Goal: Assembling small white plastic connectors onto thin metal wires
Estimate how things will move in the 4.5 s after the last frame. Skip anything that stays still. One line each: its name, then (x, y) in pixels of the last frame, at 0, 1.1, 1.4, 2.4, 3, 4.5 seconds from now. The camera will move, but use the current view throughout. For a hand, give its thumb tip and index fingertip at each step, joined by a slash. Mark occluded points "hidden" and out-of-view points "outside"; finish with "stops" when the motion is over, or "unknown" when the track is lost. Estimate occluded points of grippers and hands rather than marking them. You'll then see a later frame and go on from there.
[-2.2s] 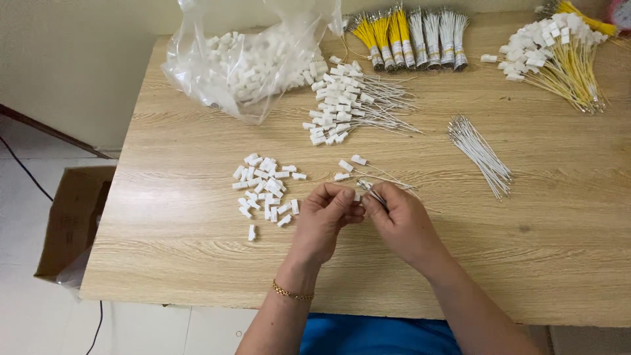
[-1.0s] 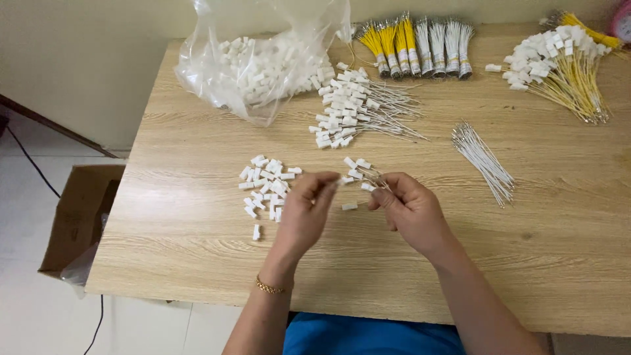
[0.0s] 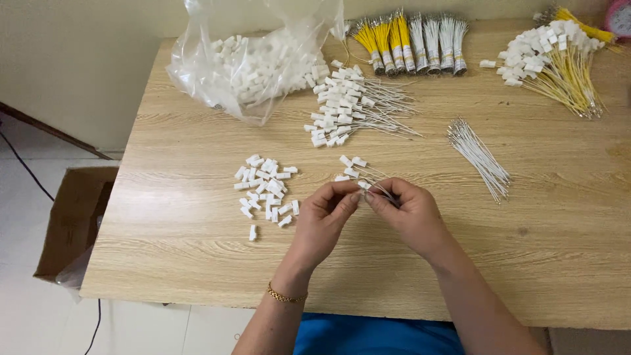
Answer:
small bunch of thin white wires: (385, 194) (388, 196) (381, 195) (389, 174) (381, 187) (381, 196)
white plastic connector: (290, 170) (290, 170) (290, 170) hidden (357, 185) (354, 187)
left hand: (359, 195)/(361, 186) (345, 196)/(350, 190) (350, 196)/(353, 189) (306, 168)/(302, 161) (350, 187)/(353, 180) (345, 185)/(348, 176)
right hand: (368, 198)/(367, 193) (372, 203)/(373, 204) (366, 199)/(366, 204) (391, 173)/(384, 168) (371, 183)/(367, 189) (363, 196)/(367, 193)

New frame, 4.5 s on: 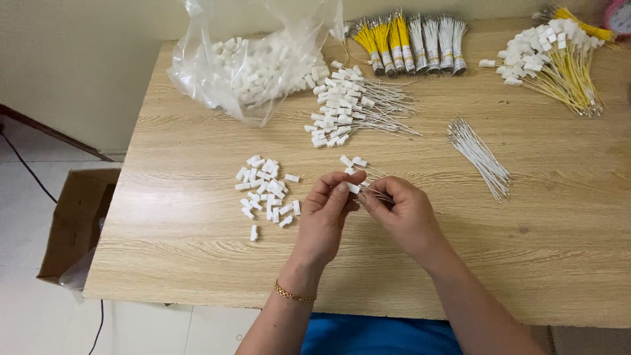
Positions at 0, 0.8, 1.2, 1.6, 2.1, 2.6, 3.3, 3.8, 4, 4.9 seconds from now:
small bunch of thin white wires: (381, 196) (372, 196) (368, 180) (388, 174) (382, 182) (385, 193) (413, 212) (367, 169) (364, 170) (364, 164)
white plastic connector: (353, 187) (352, 192) (348, 175) (351, 186) stops
white plastic connector: (292, 177) (292, 177) (292, 177) (292, 177) (312, 180) (341, 193) (373, 214) (337, 163) (336, 165) (359, 179)
left hand: (345, 185)/(347, 176) (342, 187)/(344, 181) (323, 176)/(323, 162) (289, 177)/(295, 176) (318, 185)/(315, 171) (339, 184)/(334, 175) (358, 183)/(364, 190) (332, 155)/(337, 163) (330, 157)/(335, 165) (297, 183)/(287, 184)
right hand: (363, 196)/(367, 193) (360, 195)/(361, 197) (367, 184)/(363, 188) (384, 177)/(377, 167) (374, 188)/(375, 177) (376, 197)/(374, 200) (398, 207)/(395, 217) (353, 166)/(349, 175) (352, 166)/(352, 171) (363, 167)/(360, 163)

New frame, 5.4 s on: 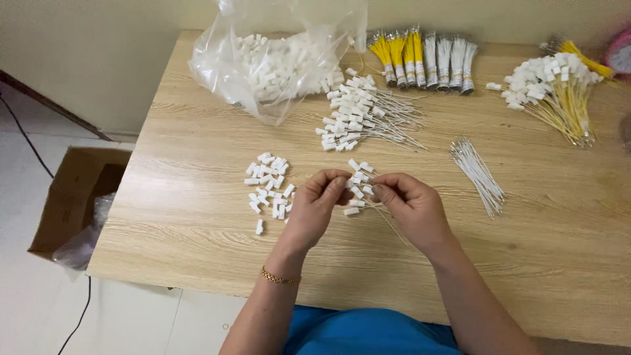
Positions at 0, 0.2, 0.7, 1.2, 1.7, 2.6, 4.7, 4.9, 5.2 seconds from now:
small bunch of thin white wires: (386, 187) (395, 195) (397, 215) (389, 213) (389, 201) hidden hidden hidden hidden
thick bunch of metal-tipped white wires: (476, 177) (476, 177) (476, 177) (476, 177) (476, 177) (476, 177) (450, 189) (456, 192) (495, 192)
bunch of white wires with connectors: (361, 177) (361, 177) (361, 177) (361, 177) (361, 177) (360, 178) (352, 160) stops
white plastic connector: (349, 183) (363, 189) (353, 198) (360, 202) (364, 195) (368, 184) hidden hidden hidden
left hand: (342, 180)/(348, 175) (355, 187)/(358, 181) (342, 188)/(354, 186) (350, 192)/(356, 191) (356, 187)/(360, 186) (348, 177)/(341, 159) unknown
right hand: (377, 185)/(373, 179) (383, 196)/(381, 190) (372, 213)/(373, 208) (369, 214)/(372, 208) (378, 199)/(378, 197) (370, 198)/(374, 179) (457, 195)/(461, 195) (460, 201)/(465, 196) (489, 201)/(491, 202)

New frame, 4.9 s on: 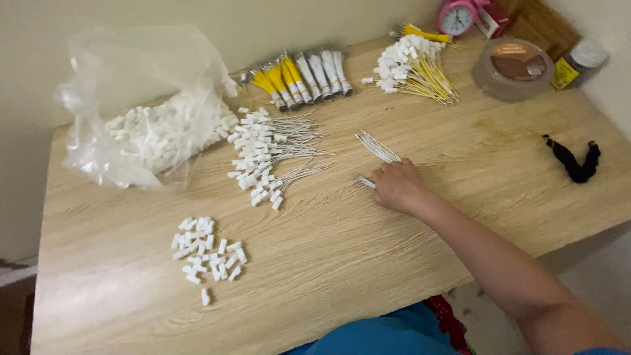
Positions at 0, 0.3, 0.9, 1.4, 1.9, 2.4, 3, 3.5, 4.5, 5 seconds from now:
thick bunch of metal-tipped white wires: (371, 183) (394, 174) (335, 267) (342, 242) (341, 234) (300, 221) (303, 220) (310, 220) (299, 228) (299, 230)
white plastic connector: hidden hidden hidden hidden hidden (250, 235) (288, 225) (281, 226) (286, 228) (289, 230)
left hand: (117, 346)/outside outside (304, 266)/(300, 237) (252, 258)/(241, 252) (239, 259)/(233, 261) (255, 243)/(252, 231) (285, 225)/(287, 220) (277, 225)/(277, 214) (277, 227)/(275, 222) (283, 227)/(280, 225)
right hand: (377, 189)/(381, 183) (393, 183)/(396, 182) (342, 270)/(342, 274) (340, 247)/(337, 251) (336, 241)/(340, 242) (297, 226)/(304, 236) (298, 222)/(303, 230) (300, 228)/(302, 229) (295, 234)/(302, 232) (297, 235)/(299, 231)

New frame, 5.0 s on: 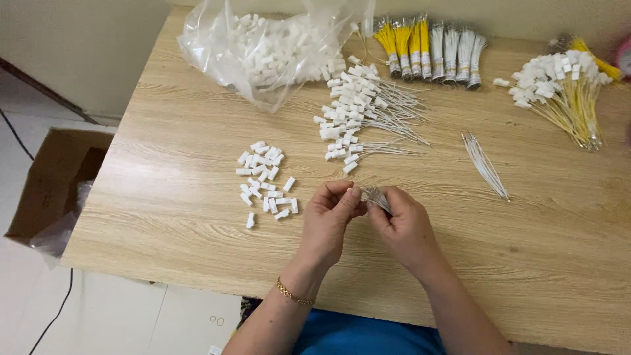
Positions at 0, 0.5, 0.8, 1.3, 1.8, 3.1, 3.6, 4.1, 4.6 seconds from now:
thick bunch of metal-tipped white wires: (379, 200) (438, 176) (433, 178) (393, 190) (399, 188) (396, 199) (394, 199) (390, 198) (382, 199)
white plastic connector: (361, 195) (351, 188) (346, 183) stops
left hand: (356, 189)/(352, 186) (345, 193)/(338, 185) (311, 187)/(303, 172) (337, 185)/(342, 176) (370, 193)/(372, 191) (355, 187)/(357, 177) (350, 183)/(352, 176) (355, 189)/(355, 182) (357, 190)/(356, 184)
right hand: (370, 203)/(372, 201) (426, 175)/(416, 178) (425, 174)/(415, 183) (381, 193)/(382, 202) (391, 189)/(389, 205) (378, 193)/(382, 206) (378, 199)/(383, 207) (373, 197)/(380, 200) (376, 202)/(378, 197)

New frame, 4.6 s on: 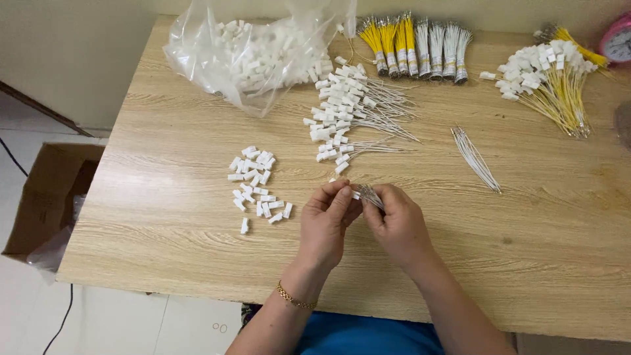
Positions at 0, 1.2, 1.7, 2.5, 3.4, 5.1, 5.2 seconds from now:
thick bunch of metal-tipped white wires: (373, 197) (388, 199) (391, 202) (383, 204) (370, 203) hidden hidden
white plastic connector: (356, 194) (337, 193) stops
white plastic connector: (288, 209) hidden (347, 200) (350, 201) (351, 205) (335, 204) (335, 204)
white plastic connector: (275, 218) (275, 218) (275, 218) (275, 218) (275, 218) (314, 216) (324, 212)
left hand: (347, 190)/(347, 184) (309, 212)/(315, 206) (353, 207)/(348, 191) (352, 208)/(347, 191) (354, 208)/(350, 195) (320, 219)/(318, 207) (328, 217)/(324, 208)
right hand: (367, 201)/(368, 196) (369, 203)/(370, 202) (369, 205)/(370, 207) (367, 203)/(372, 219) (364, 207)/(364, 208) (407, 286)/(394, 298) (399, 269)/(387, 281)

